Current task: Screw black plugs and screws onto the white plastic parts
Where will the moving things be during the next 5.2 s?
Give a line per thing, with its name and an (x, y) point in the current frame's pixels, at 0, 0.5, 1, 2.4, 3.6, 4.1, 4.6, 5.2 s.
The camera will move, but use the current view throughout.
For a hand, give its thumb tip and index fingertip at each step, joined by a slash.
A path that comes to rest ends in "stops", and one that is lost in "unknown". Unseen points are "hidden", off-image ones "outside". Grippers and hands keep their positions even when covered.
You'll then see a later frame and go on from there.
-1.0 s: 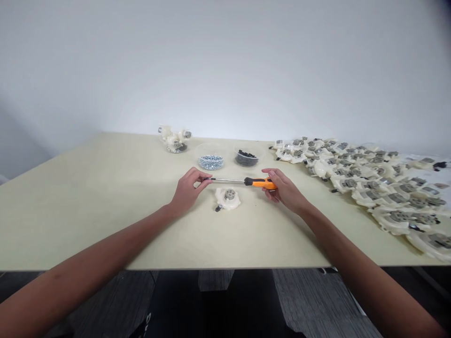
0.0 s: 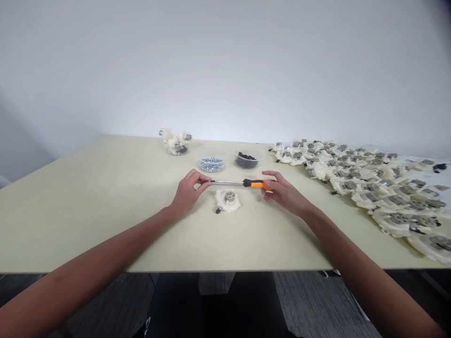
small black plug with screw: (212, 181) (212, 181) (211, 180) (201, 175) (207, 181) (211, 184) stops
left hand: (211, 183)/(210, 182) (210, 183)/(209, 181) (210, 182)/(209, 181) (201, 175)/(199, 175) (208, 183)/(207, 181) (211, 186)/(209, 185) stops
right hand: (265, 180)/(262, 175) (268, 177)/(264, 173) (266, 181)/(264, 172) (358, 135)/(328, 159) (255, 194)/(251, 188) (253, 196)/(247, 189) stops

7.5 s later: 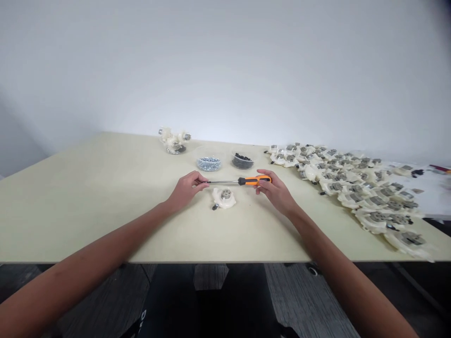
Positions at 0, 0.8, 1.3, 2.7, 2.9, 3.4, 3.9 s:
white plastic part with metal center: (224, 198) (224, 198) (224, 198) (219, 190) stops
left hand: (209, 183)/(205, 184) (209, 183)/(205, 184) (208, 182)/(203, 182) (207, 183)/(211, 181) (210, 186)/(213, 185) (209, 189)/(213, 190) (207, 190)/(212, 190)
right hand: (261, 179)/(259, 172) (261, 177)/(257, 178) (256, 182)/(256, 177) (229, 190)/(219, 182) (223, 190)/(219, 185) (221, 187)/(219, 184) (221, 186)/(219, 183)

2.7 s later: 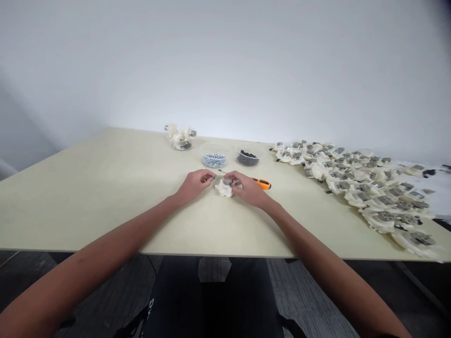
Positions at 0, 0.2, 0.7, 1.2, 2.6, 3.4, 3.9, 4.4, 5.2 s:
left hand: (213, 179)/(216, 178) (215, 183)/(219, 182) (215, 185)/(218, 186) (213, 187)/(218, 187) (219, 180)/(219, 180) stops
right hand: (234, 187)/(225, 179) (229, 187)/(224, 182) (227, 184)/(224, 181) stops

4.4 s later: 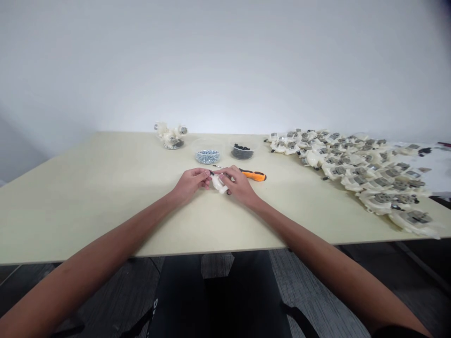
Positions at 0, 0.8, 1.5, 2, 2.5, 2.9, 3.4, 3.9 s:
orange and black screwdriver: (243, 173) (243, 173) (243, 173) (241, 172) (252, 154) (254, 160) (290, 151) (224, 173)
right hand: (221, 175)/(214, 173) (221, 176)/(213, 173) (221, 177)/(213, 175) (253, 176)/(252, 171) (269, 156)/(270, 152) (272, 150)/(273, 148) (306, 124)/(299, 125) (224, 180)/(213, 173)

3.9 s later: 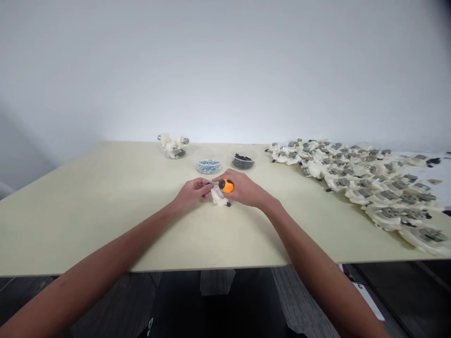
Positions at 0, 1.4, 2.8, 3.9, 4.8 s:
orange and black screwdriver: (223, 185) (223, 185) (222, 179) (258, 192) (259, 193)
white plastic part with metal center: (219, 195) (216, 193) (213, 181) (215, 187) (216, 191)
small black plug with screw: hidden (208, 180) (208, 165) (213, 174) (215, 175)
left hand: (213, 186)/(212, 189) (210, 183)/(210, 186) (209, 168)/(211, 168) (214, 174)/(215, 178) (215, 179)/(214, 177)
right hand: (223, 192)/(212, 185) (221, 192)/(214, 185) (220, 185)/(210, 172) (271, 202)/(270, 194) (217, 180)/(218, 176)

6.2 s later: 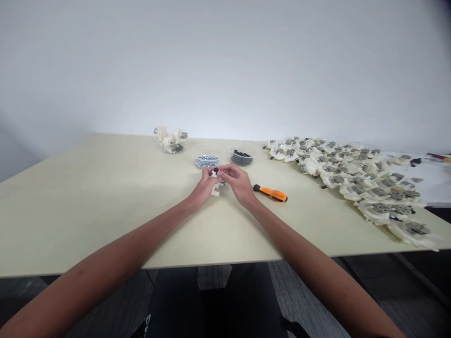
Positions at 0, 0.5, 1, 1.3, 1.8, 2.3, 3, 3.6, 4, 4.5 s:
orange and black screwdriver: (261, 189) (261, 189) (261, 189) (261, 189) (261, 189) (261, 189) (254, 165) (251, 171) stops
left hand: (221, 175)/(216, 171) (216, 167)/(215, 172) (217, 169)/(217, 172) (217, 170)/(216, 174) (218, 172)/(216, 173) (216, 169)/(213, 172) stops
right hand: (219, 174)/(218, 170) (218, 173)/(217, 169) (223, 174)/(223, 174) (222, 174)/(222, 175) (222, 173)/(221, 174) (242, 174)/(239, 170) (273, 162)/(272, 162) (269, 171)/(270, 167) stops

